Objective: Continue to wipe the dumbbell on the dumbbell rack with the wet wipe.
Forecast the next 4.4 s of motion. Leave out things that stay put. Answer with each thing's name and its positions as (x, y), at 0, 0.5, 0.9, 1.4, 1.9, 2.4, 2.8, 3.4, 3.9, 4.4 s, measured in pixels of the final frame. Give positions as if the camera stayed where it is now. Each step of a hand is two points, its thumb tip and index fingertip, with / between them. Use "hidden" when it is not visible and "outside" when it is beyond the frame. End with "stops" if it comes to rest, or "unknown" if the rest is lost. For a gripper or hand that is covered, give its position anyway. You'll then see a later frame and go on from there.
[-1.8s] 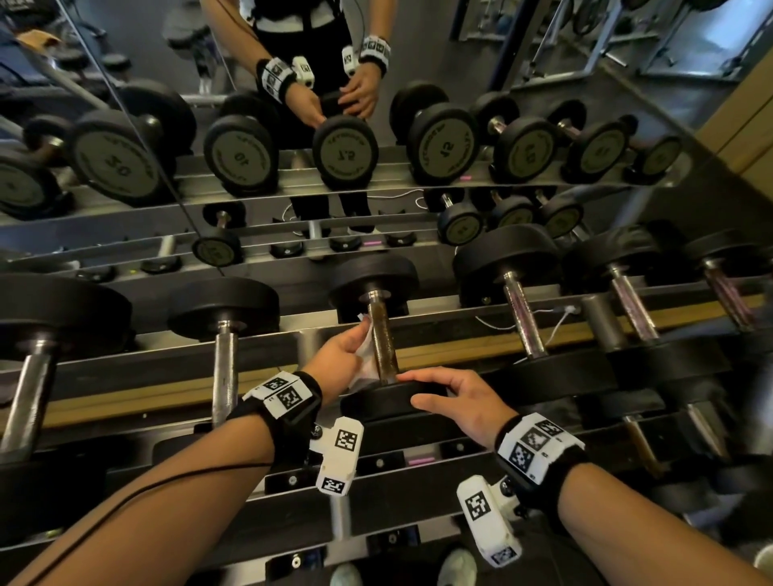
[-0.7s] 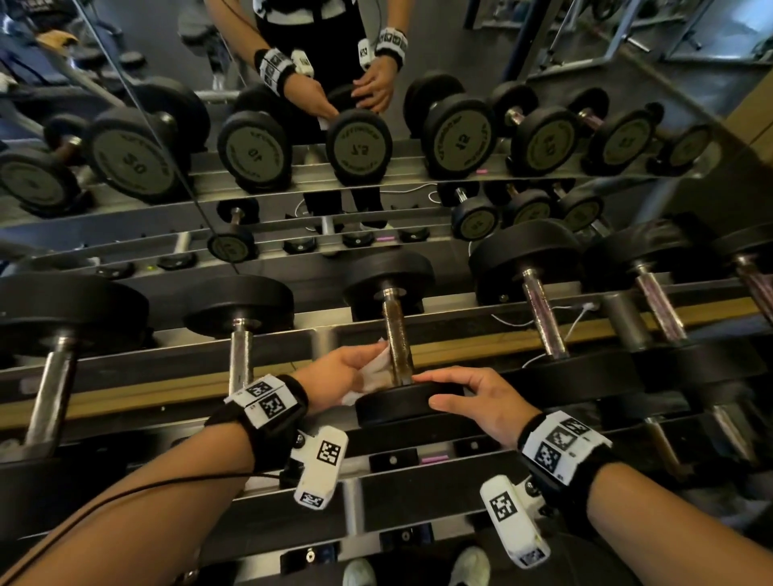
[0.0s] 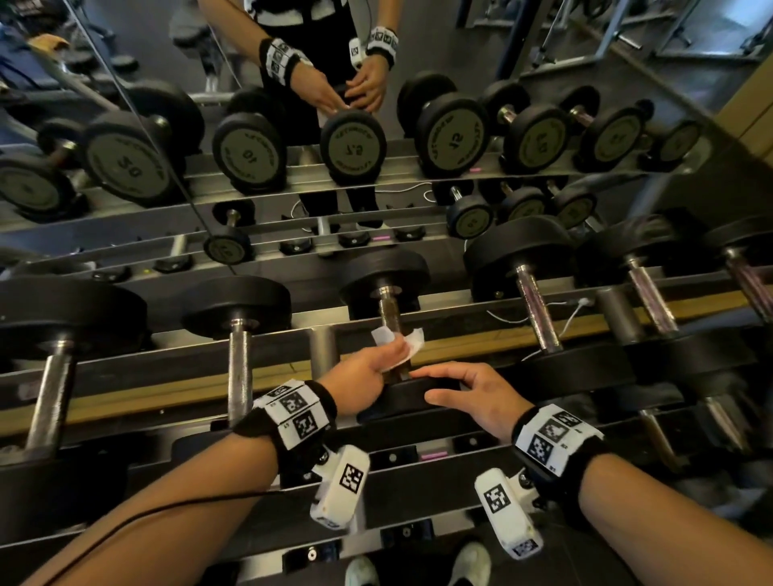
white wet wipe: (397, 343) (372, 308) (388, 320) (344, 326) (395, 331) (374, 294) (404, 324) (398, 365) (402, 340) (424, 346)
left hand: (405, 352)/(417, 356) (366, 310)/(384, 284) (380, 338)/(395, 315) (353, 300)/(373, 297) (378, 347)/(404, 331) (357, 294)/(378, 271) (388, 339)/(415, 322) (385, 374)/(405, 349) (398, 317)/(400, 320) (410, 333)/(413, 333)
right hand: (427, 396)/(412, 371) (427, 394)/(413, 369) (428, 391)/(415, 367) (427, 394)/(414, 371) (427, 394)/(413, 370) (427, 395)/(414, 372) (427, 394)/(415, 370) (425, 394)/(415, 370) (406, 356)/(412, 344) (438, 347)/(449, 331)

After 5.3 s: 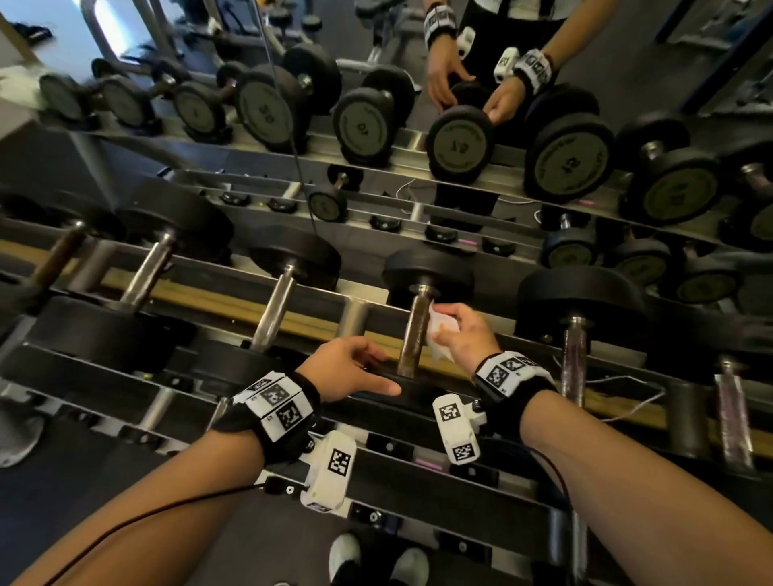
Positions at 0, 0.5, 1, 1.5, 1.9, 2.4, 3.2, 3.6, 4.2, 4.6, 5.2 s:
white wet wipe: (441, 332) (435, 339) (447, 336) (432, 358) (443, 336) (429, 356) (567, 349) (641, 385) (598, 355) (581, 354) (634, 326)
left hand: (399, 393)/(388, 362) (397, 392)/(389, 362) (396, 391)/(390, 361) (397, 394)/(394, 358) (397, 394)/(392, 361) (396, 392)/(392, 365) (461, 357)/(460, 337) (592, 434)/(565, 406) (603, 450)/(566, 415) (595, 444)/(564, 412) (611, 451)/(563, 412)
right hand: (430, 338)/(431, 308) (435, 344)/(415, 323) (450, 344)/(431, 316) (429, 356)/(415, 334) (449, 359)/(431, 322) (421, 365)/(404, 338) (581, 339)/(570, 338) (649, 379)/(656, 382) (595, 368)/(582, 369) (582, 411)/(570, 383) (651, 311)/(627, 301)

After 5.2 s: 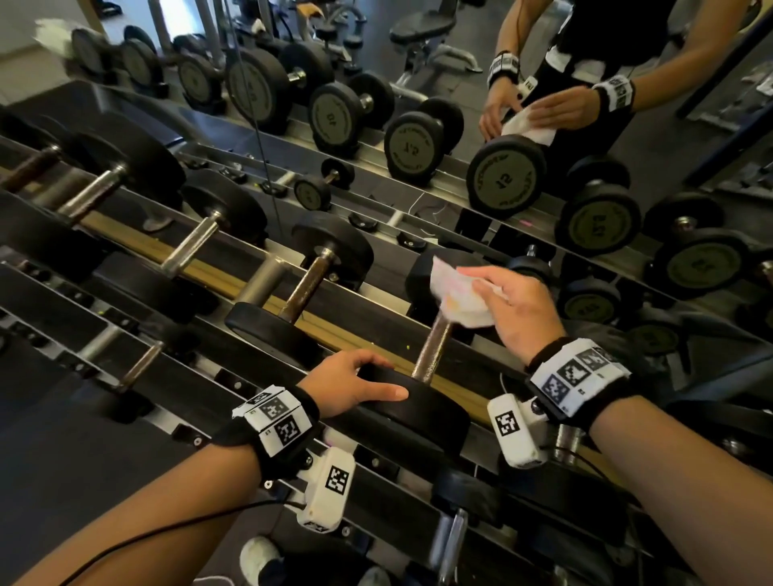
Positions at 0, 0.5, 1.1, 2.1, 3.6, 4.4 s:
white wet wipe: (461, 296) (439, 320) (444, 361) (430, 324) (445, 344) (448, 355)
left hand: (406, 395)/(397, 369) (405, 395)/(398, 370) (399, 398)/(392, 364) (397, 395)/(390, 363) (404, 375)/(394, 330) (449, 342)/(449, 340)
right hand: (478, 285)/(458, 272) (452, 351)/(426, 322) (450, 363)/(432, 359) (468, 353)/(423, 318) (467, 342)/(457, 341) (454, 331)/(457, 336)

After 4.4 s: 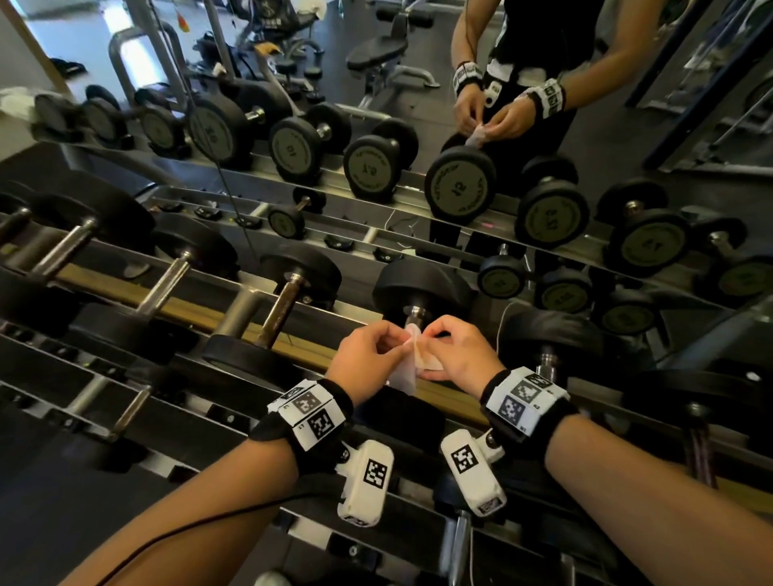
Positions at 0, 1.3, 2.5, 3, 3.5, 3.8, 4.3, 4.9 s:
white wet wipe: (412, 359) (403, 338) (435, 349) (419, 361) (425, 340) (420, 369) stops
left hand: (411, 346)/(411, 344) (384, 407)/(378, 381) stops
right hand: (414, 336)/(419, 340) (423, 353)/(388, 344) (438, 345)/(428, 348) (419, 361)/(408, 365) (418, 341)/(413, 339) (419, 370)/(417, 383) (413, 374)/(425, 393) (422, 374)/(412, 378)

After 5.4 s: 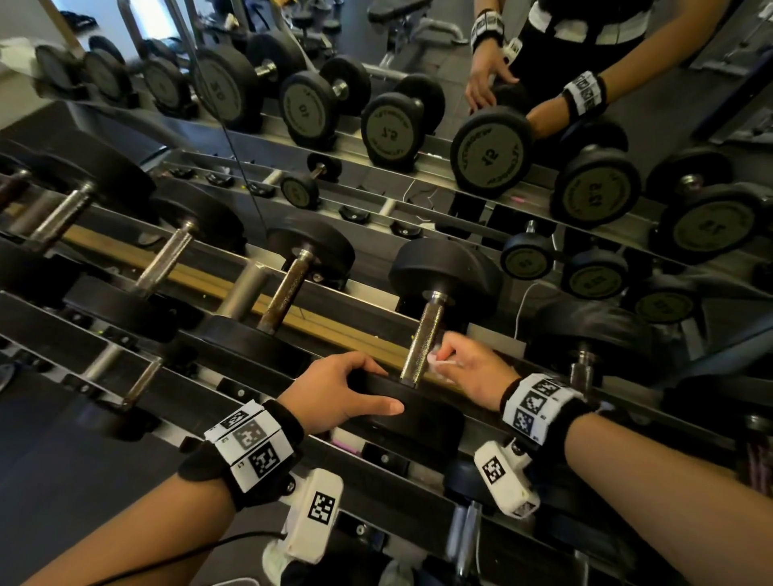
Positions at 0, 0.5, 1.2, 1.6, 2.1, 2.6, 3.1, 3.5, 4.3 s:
white wet wipe: (438, 361) (440, 351) (437, 369) (446, 355) (410, 328) (364, 330) (402, 324) (392, 345) (392, 327)
left hand: (398, 409)/(388, 381) (398, 409)/(388, 380) (399, 409)/(390, 381) (412, 358)/(424, 326) (400, 329)/(397, 332) (372, 318)/(378, 319) (414, 319)/(423, 315) (407, 339)/(416, 347) (391, 329)/(407, 320)
right hand: (431, 367)/(440, 368) (434, 355)/(443, 353) (426, 378)/(432, 380) (457, 349)/(454, 346) (431, 312)/(427, 308) (406, 367)/(409, 349) (404, 418)/(404, 384) stops

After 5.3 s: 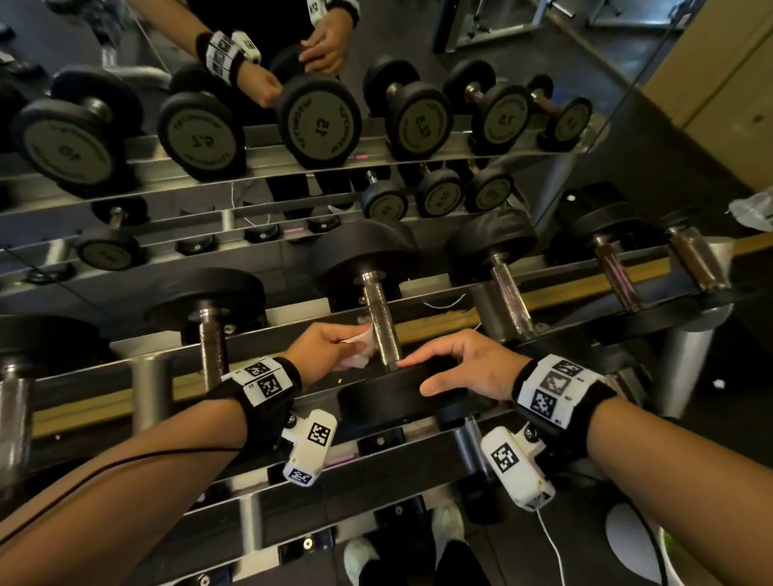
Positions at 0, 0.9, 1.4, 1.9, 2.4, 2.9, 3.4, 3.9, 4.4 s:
white wet wipe: (360, 347) (364, 355) (342, 331) (358, 324) (347, 346) (369, 346) (373, 308) (377, 358) (458, 297)
left hand: (366, 344)/(381, 336) (361, 367)/(382, 365) (354, 322)/(359, 329) (360, 327)/(369, 311) (346, 353)/(362, 339) (369, 357)/(395, 341) (356, 316)/(379, 292) (352, 364)/(378, 359) (451, 297)/(460, 294)
right hand: (423, 389)/(402, 362) (422, 390)/(400, 365) (419, 389)/(399, 362) (419, 388)/(400, 362) (420, 388)/(401, 363) (421, 388)/(401, 364) (422, 390)/(402, 364) (420, 391)/(400, 362) (493, 332)/(477, 306)

